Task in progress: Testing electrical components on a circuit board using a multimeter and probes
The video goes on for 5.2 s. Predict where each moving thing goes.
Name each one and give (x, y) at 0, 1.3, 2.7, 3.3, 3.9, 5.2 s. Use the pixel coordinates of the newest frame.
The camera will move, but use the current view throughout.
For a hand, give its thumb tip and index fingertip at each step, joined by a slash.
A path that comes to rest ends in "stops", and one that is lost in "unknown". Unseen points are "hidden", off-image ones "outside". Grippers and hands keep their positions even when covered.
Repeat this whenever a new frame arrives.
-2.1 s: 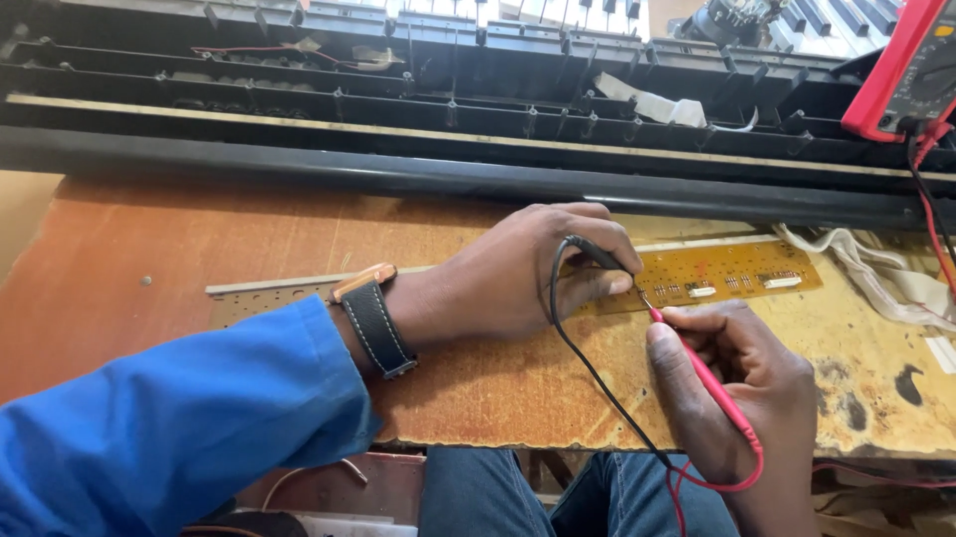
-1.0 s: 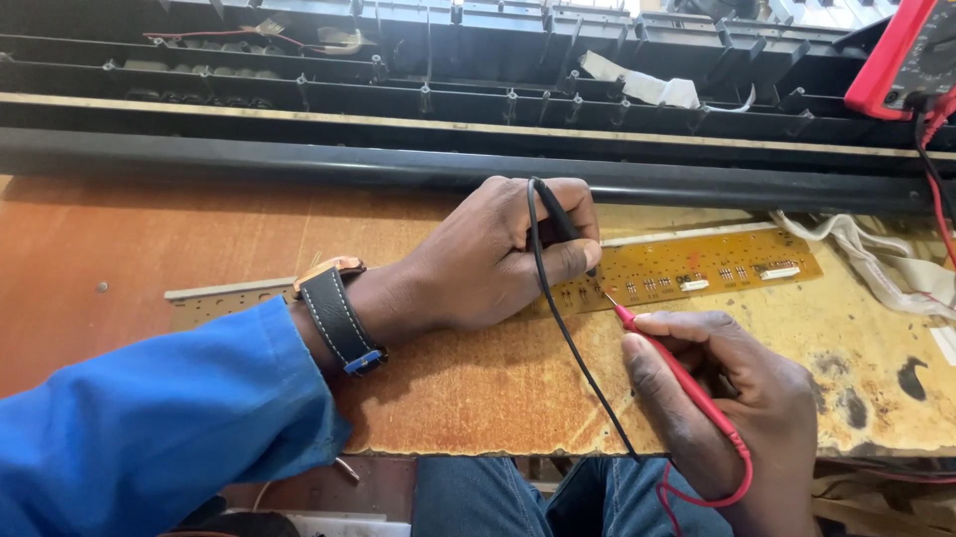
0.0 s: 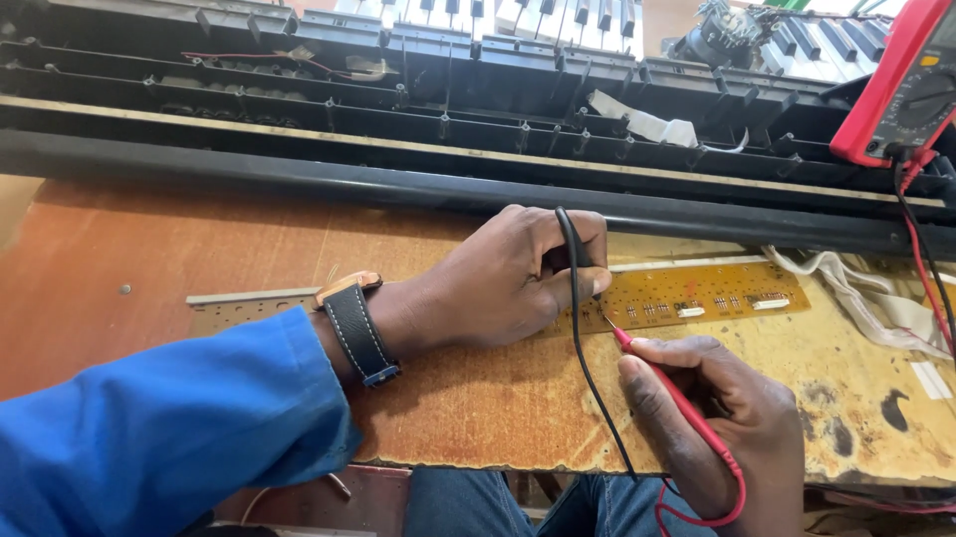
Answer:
left hand: (609, 277)/(581, 288) (609, 273)/(581, 282) (615, 274)/(582, 288) (604, 267)/(561, 277) (605, 268)/(565, 275) (596, 266)/(582, 278)

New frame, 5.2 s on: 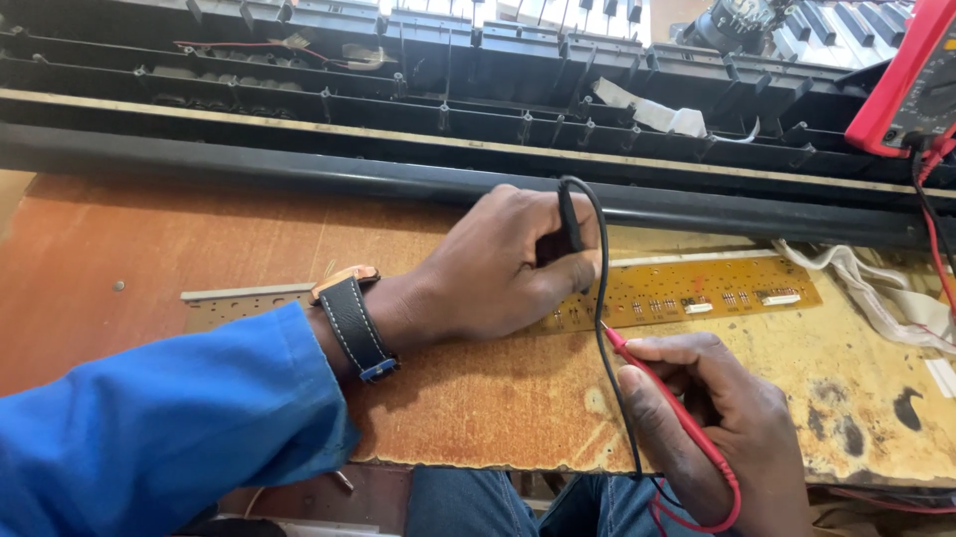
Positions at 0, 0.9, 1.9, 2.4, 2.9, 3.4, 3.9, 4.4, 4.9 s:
black multimeter probe: (571, 227) (574, 232) (589, 241) (588, 255) (584, 252) (585, 249) stops
long amber circuit board: (651, 292) (651, 292) (668, 289) (687, 283) stops
left hand: (598, 262)/(583, 274) (611, 267)/(580, 274) (604, 272)/(590, 280) (625, 273)/(601, 282) (620, 274)/(597, 280) stops
right hand: (620, 381)/(624, 357) (620, 384)/(615, 357) (639, 370)/(637, 357) (651, 359)/(649, 345) (645, 362)/(644, 345) (646, 363)/(644, 351) (647, 362)/(642, 351) (646, 362)/(641, 349) (651, 362)/(649, 345)

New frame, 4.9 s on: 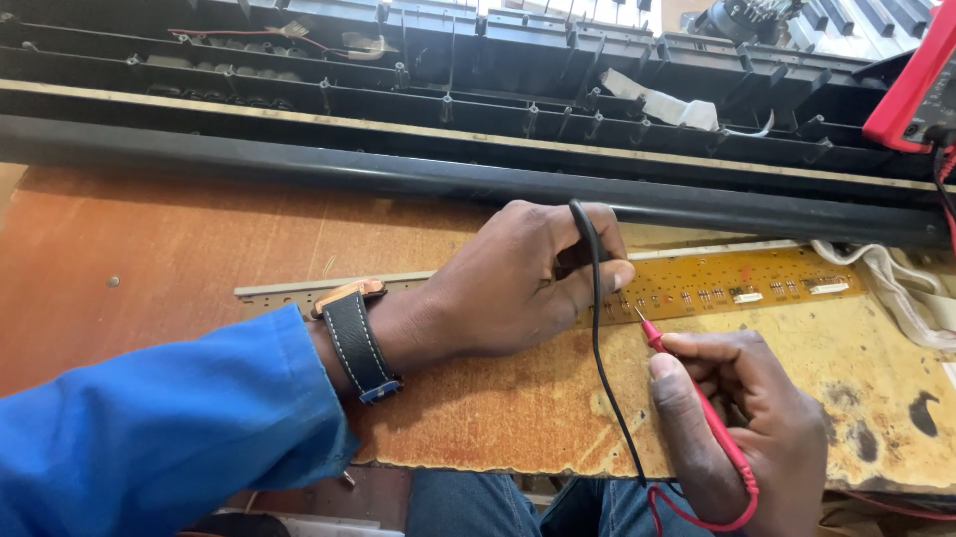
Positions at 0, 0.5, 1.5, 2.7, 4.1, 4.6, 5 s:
red multimeter probe: (695, 392) (689, 395) (690, 393) (683, 394) (681, 395) stops
black multimeter probe: (592, 242) (593, 243) (597, 240) (595, 234) (586, 226) (590, 226) (581, 218)
left hand: (629, 268)/(607, 282) (627, 268)/(604, 280) (634, 269)/(609, 281) (625, 266)/(605, 282) (623, 258)/(588, 276) (614, 260)/(597, 277) (605, 252)/(588, 263)
right hand: (663, 364)/(659, 347) (652, 364)/(652, 349) (649, 369)/(649, 354) (639, 373)/(640, 355) (639, 378)/(637, 361) stops

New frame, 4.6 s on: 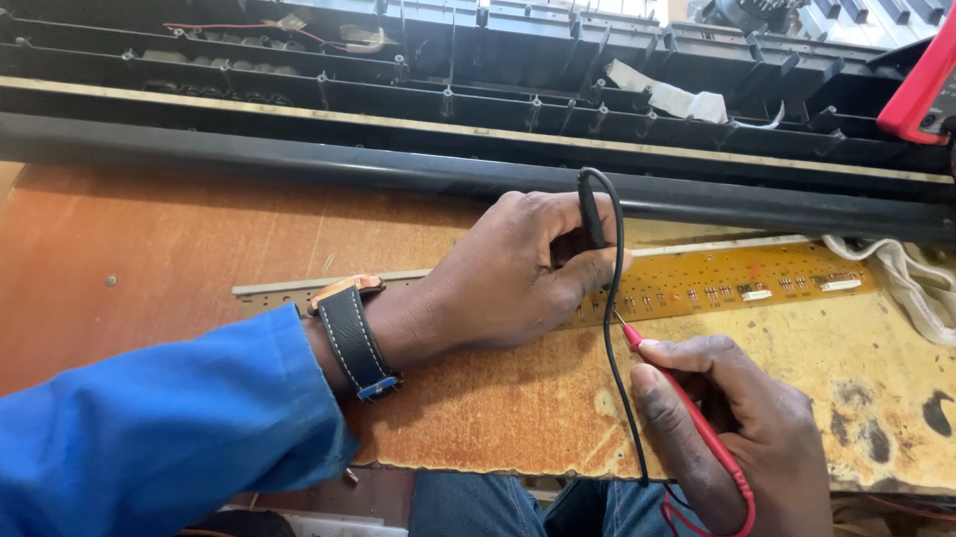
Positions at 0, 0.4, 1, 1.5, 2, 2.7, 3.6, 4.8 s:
red multimeter probe: (681, 397) (679, 394) (674, 394) (672, 399) (670, 397) (668, 399) (665, 401) (655, 396)
black multimeter probe: (592, 221) (582, 213) (580, 215) (588, 221) (588, 218) (580, 214) (586, 218) (579, 206)
left hand: (616, 256)/(598, 274) (607, 248)/(589, 259) (602, 249)/(588, 261) (624, 250)/(598, 266) (624, 248)/(601, 264) (611, 247)/(588, 267) (618, 253)/(589, 264) (608, 240)/(566, 262)
right hand: (637, 381)/(633, 360) (636, 381)/(634, 359) (629, 384)/(626, 359) (630, 387)/(627, 357) (628, 375)/(621, 355) (629, 376)/(626, 352) (627, 378)/(624, 355) (610, 386)/(615, 357)

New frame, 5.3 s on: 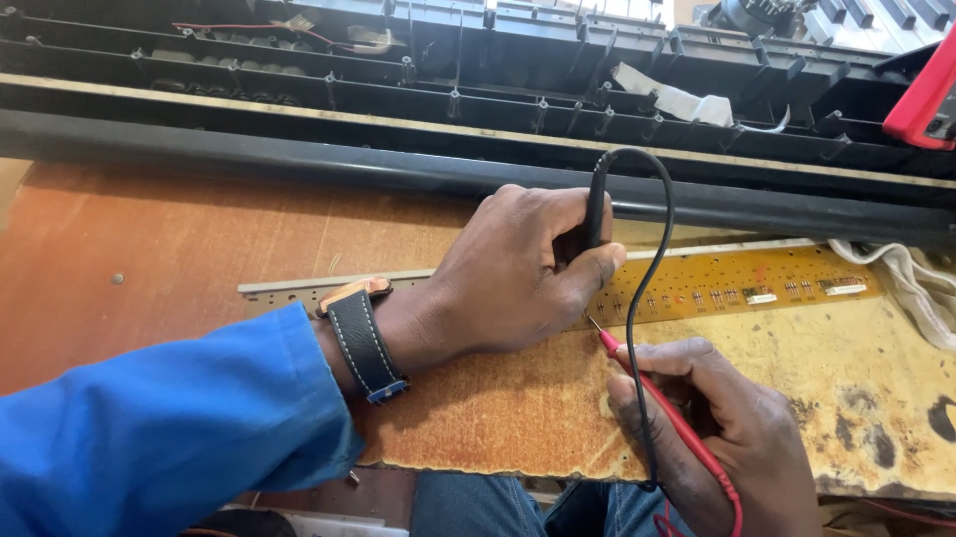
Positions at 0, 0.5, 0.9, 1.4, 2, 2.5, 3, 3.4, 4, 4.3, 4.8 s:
red multimeter probe: (662, 401) (660, 401) (661, 400) (665, 402) (667, 402) (657, 413) (651, 409) (646, 407) (642, 408) (632, 399) (634, 397)
black multimeter probe: (595, 210) (595, 210) (596, 211) (612, 236) (610, 228) (577, 207) (583, 208) (591, 208) (586, 195) (578, 196) (575, 196)
left hand: (621, 253)/(581, 266) (621, 253)/(580, 263) (622, 250)/(581, 264) (630, 268)/(582, 278) (626, 266)/(587, 272) (605, 236)/(562, 264) (614, 240)/(573, 264) (621, 243)/(587, 267) (615, 231)/(561, 260) (605, 232)/(549, 252) (600, 228)/(552, 253)
right hand: (617, 389)/(624, 374) (617, 390)/(623, 375) (617, 390)/(624, 371) (616, 389)/(627, 380) (615, 390)/(626, 377) (609, 373)/(614, 362) (606, 374)/(611, 363) (601, 375)/(611, 368) (595, 378)/(610, 366) (588, 383)/(600, 357) (589, 381)/(597, 351)

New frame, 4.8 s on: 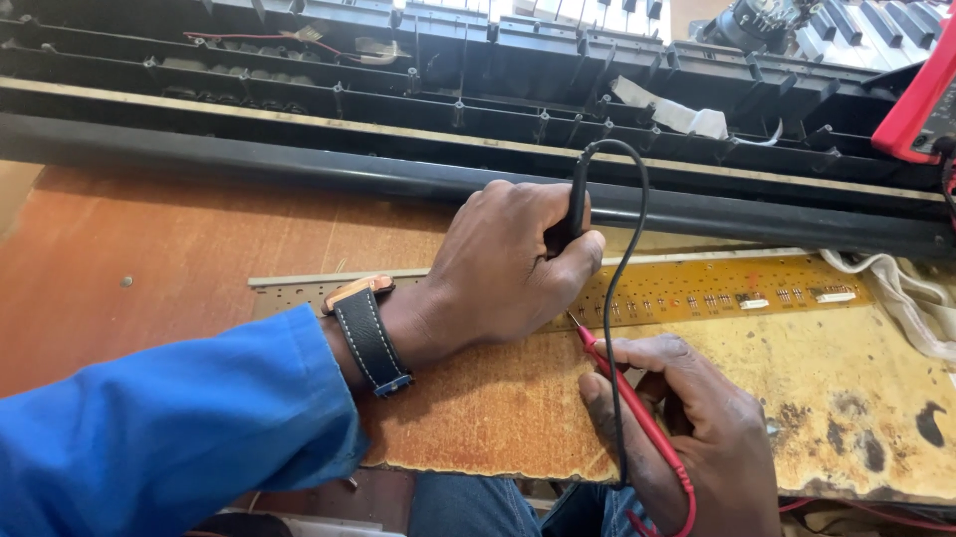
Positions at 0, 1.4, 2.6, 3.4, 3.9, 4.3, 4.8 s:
red multimeter probe: (632, 400) (660, 403) (653, 412) stops
black multimeter probe: (575, 204) (593, 214) (581, 212) (592, 221) (595, 220) (594, 220) (583, 215)
long amber circuit board: (707, 288) (723, 291) (725, 292) (733, 293) stops
left hand: (599, 235)/(552, 259) (626, 250)/(568, 271) (615, 242)/(568, 270) (629, 255)/(600, 274) (628, 254)/(603, 272) (629, 256)/(601, 270) (610, 248)/(555, 269)
right hand: (588, 384)/(595, 355) (615, 377)/(616, 363) (607, 381)/(612, 364) (619, 378)/(626, 364) stops

